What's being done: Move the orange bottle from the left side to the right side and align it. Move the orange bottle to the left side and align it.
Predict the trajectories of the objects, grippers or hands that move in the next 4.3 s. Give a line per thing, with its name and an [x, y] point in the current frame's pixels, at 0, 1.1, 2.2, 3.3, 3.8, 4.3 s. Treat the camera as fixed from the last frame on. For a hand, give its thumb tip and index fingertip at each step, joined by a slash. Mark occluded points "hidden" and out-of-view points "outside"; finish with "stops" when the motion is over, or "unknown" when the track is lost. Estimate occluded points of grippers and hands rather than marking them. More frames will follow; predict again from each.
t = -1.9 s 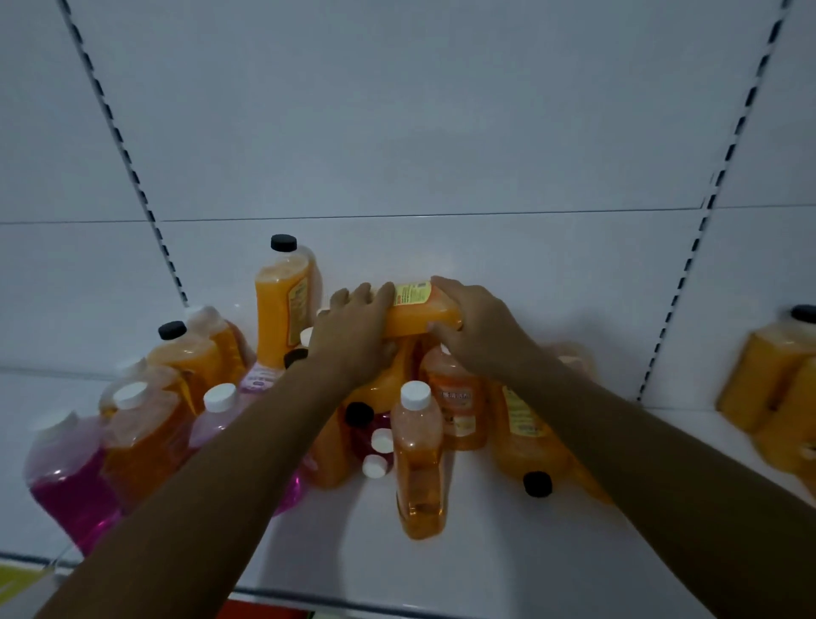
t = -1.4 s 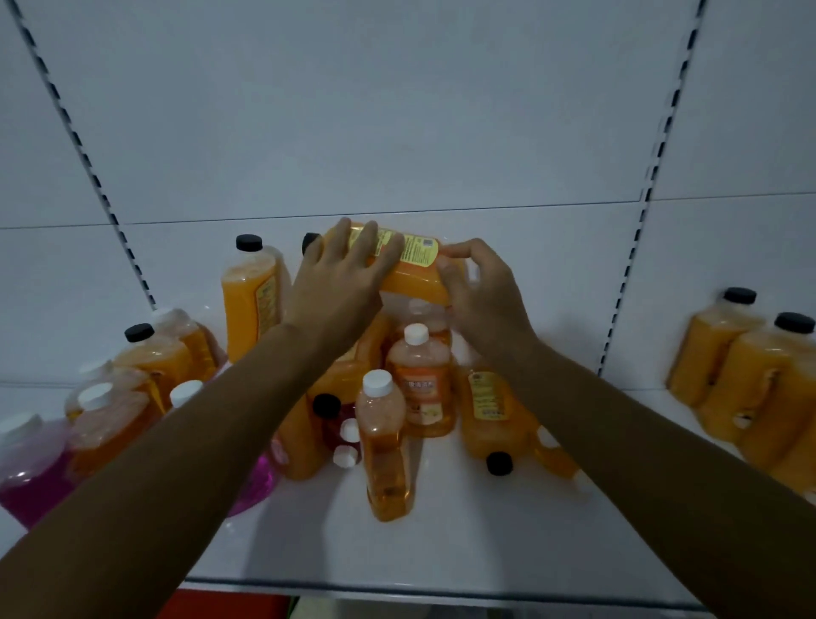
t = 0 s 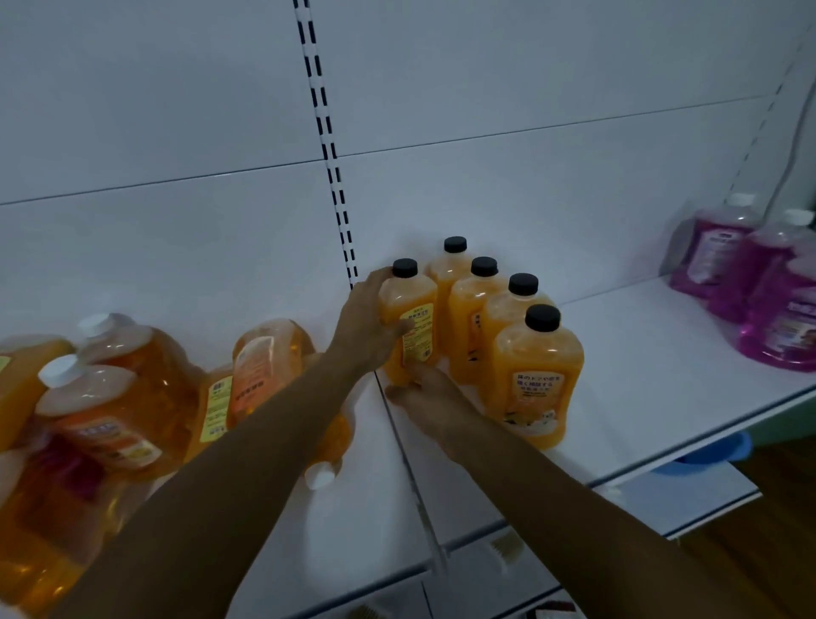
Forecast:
orange bottle with white cap: hidden [249, 395] hidden hidden hidden outside
left hand: [413, 323]/[404, 268] [275, 345]/[254, 339] outside unknown
right hand: [387, 381]/[387, 351] [270, 445]/[269, 360] outside/[32, 473] unknown

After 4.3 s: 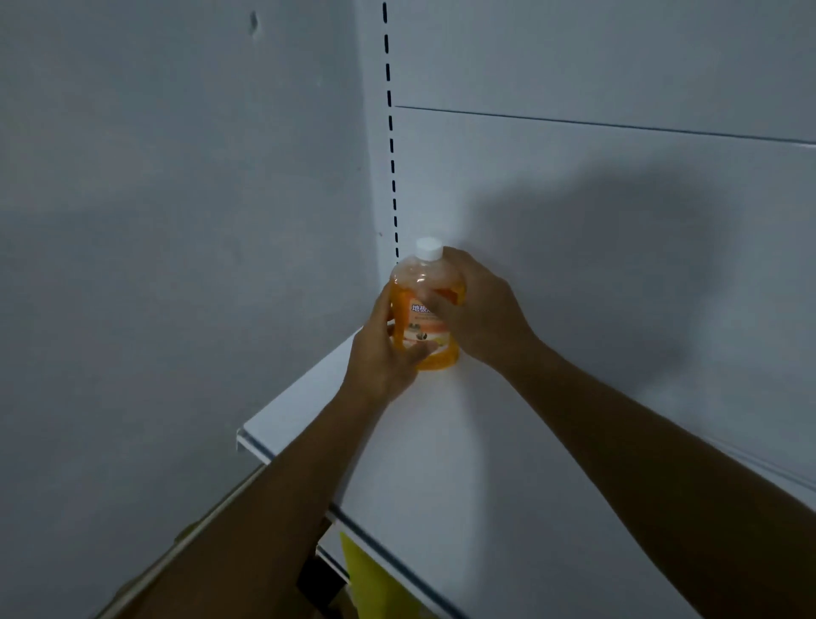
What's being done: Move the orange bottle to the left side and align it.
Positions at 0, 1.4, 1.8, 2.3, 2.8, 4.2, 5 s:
orange bottle with white cap: [427, 310] [422, 255] stops
orange bottle with white cap: hidden hidden hidden hidden hidden outside [428, 327]

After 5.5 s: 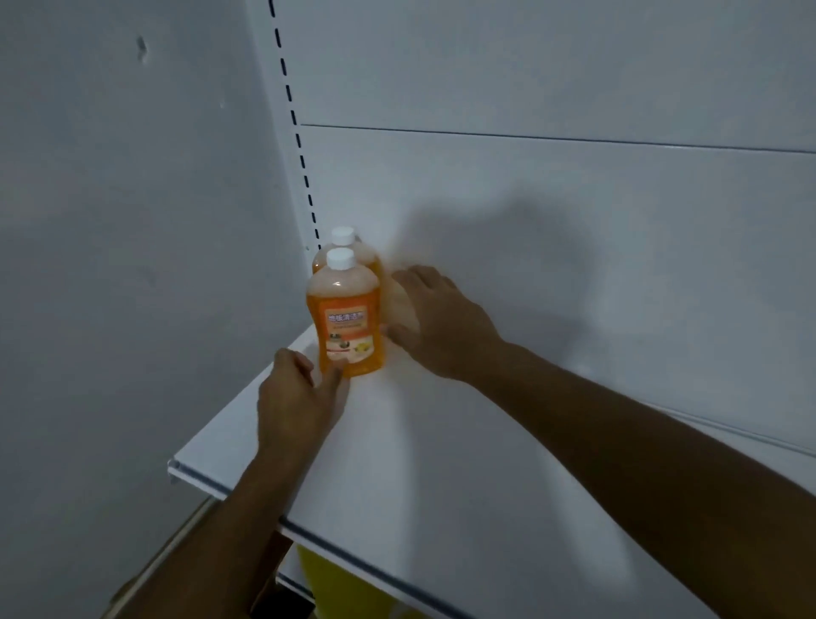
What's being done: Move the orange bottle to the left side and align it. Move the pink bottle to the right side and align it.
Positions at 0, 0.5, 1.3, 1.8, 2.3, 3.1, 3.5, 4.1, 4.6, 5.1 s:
orange bottle with white cap: outside outside outside outside [738, 411] [337, 358] [332, 359] [332, 359] hidden hidden
left hand: [342, 360]/[317, 371] [743, 464]/[721, 434] outside outside [731, 433]/[694, 387] [350, 391]/[319, 347] [335, 404]/[294, 399] outside/[786, 574] outside outside
right hand: [378, 321]/[391, 266] [802, 391]/[811, 338] outside outside [775, 392]/[767, 346] [342, 349]/[351, 296] [367, 362]/[381, 300] outside outside outside

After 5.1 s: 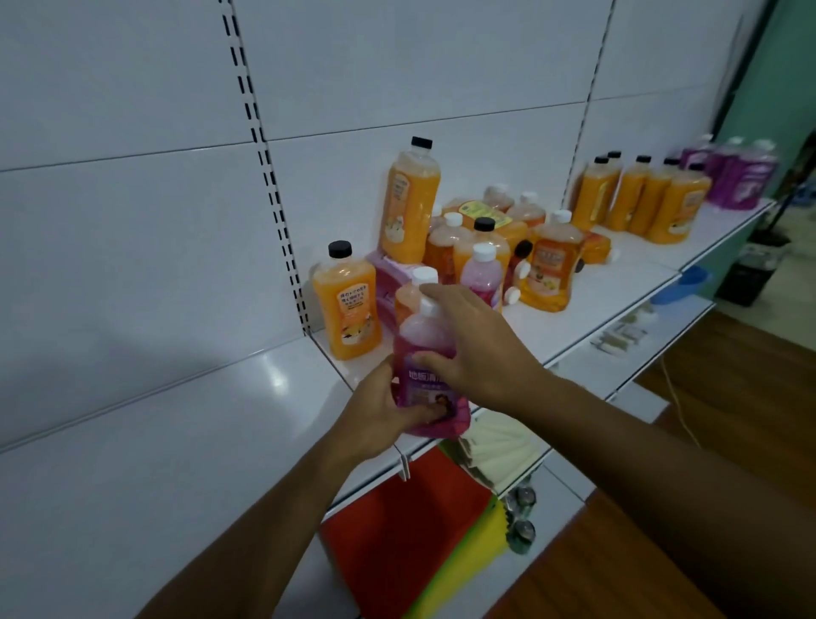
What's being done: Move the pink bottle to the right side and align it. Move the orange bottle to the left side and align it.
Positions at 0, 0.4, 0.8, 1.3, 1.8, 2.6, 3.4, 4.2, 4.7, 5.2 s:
pink bottle with white cap: [431, 370] [554, 360] [731, 324] [774, 255] [761, 211] [672, 180] [666, 174] stops
left hand: [443, 412]/[425, 361] [565, 393]/[534, 361] [744, 357]/[710, 325] [774, 275]/[755, 258] [764, 226]/[749, 213] [679, 192]/[672, 176] [703, 200]/[671, 192] [696, 259]/[660, 252] [612, 269]/[585, 257] [591, 251]/[582, 253]
right hand: [409, 354]/[419, 283] [541, 325]/[549, 267] [739, 287]/[753, 256] [783, 222]/[795, 209] [770, 185]/[776, 172] [685, 165]/[685, 152] [702, 163]/[700, 144] [729, 172]/[707, 147] [643, 242]/[622, 218] [585, 260]/[564, 235]

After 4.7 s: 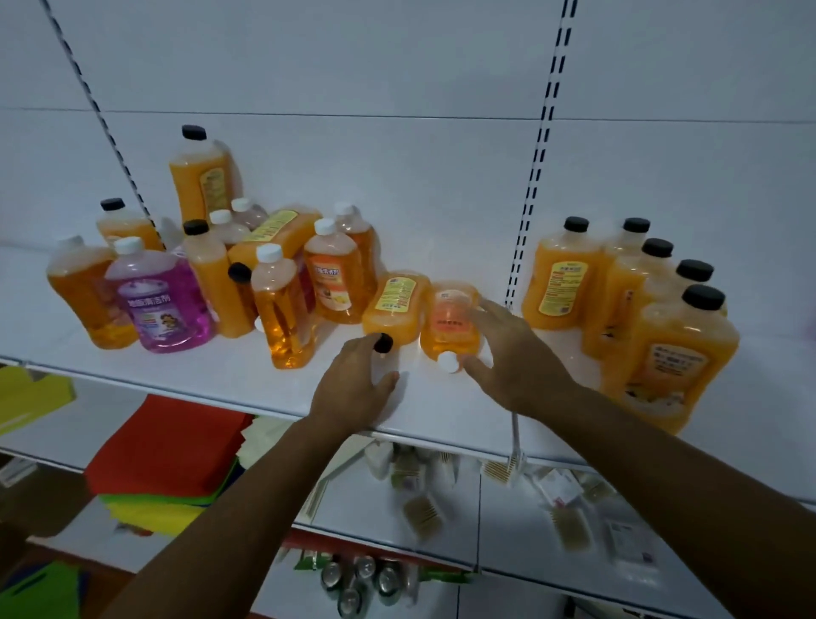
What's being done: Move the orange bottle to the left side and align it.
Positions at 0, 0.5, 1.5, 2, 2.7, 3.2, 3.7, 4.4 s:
orange bottle with black cap: [395, 308] [395, 308] [443, 361] [543, 323] [566, 306] stops
orange bottle with white cap: [450, 324] [450, 324] [450, 324] [450, 324] [450, 324] [450, 324] [421, 312] [401, 298]
left hand: [398, 369]/[382, 333] [408, 334]/[390, 328] [439, 355]/[435, 312] [543, 319]/[526, 282] [469, 299]/[452, 282] [414, 314]/[411, 303] [365, 342]/[368, 323] [392, 338]/[374, 283]
right hand: [457, 361]/[462, 311] [407, 343]/[406, 298] [442, 361]/[457, 338] [537, 380]/[552, 351] [492, 365]/[496, 322] [444, 351]/[442, 303] [426, 355]/[401, 311] [395, 315]/[398, 277]

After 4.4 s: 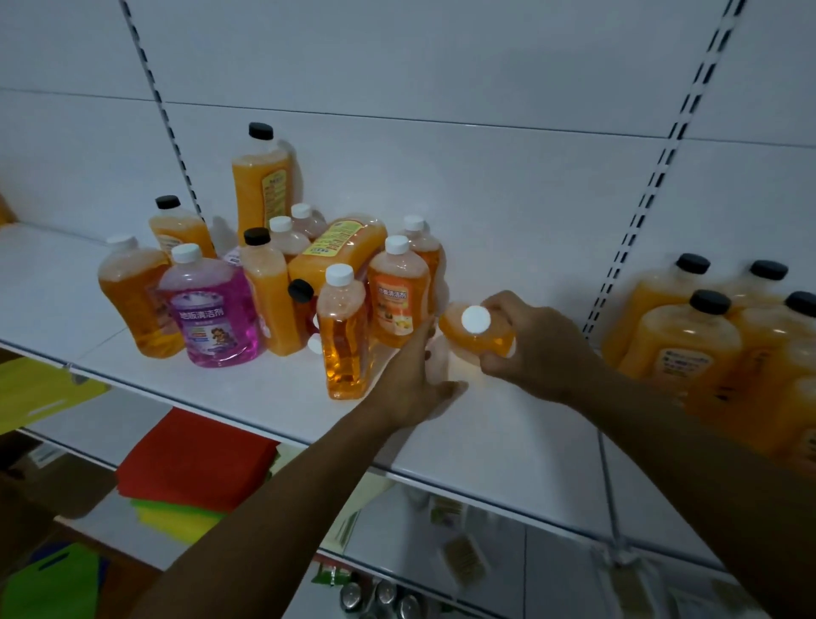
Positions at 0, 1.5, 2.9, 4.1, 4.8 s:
orange bottle with white cap: [478, 332] outside outside outside hidden
left hand: [467, 380]/[448, 313] outside outside [34, 296]/[49, 268] [153, 281]/[160, 271]
right hand: [476, 356]/[481, 311] outside outside outside [69, 244]/[83, 211]

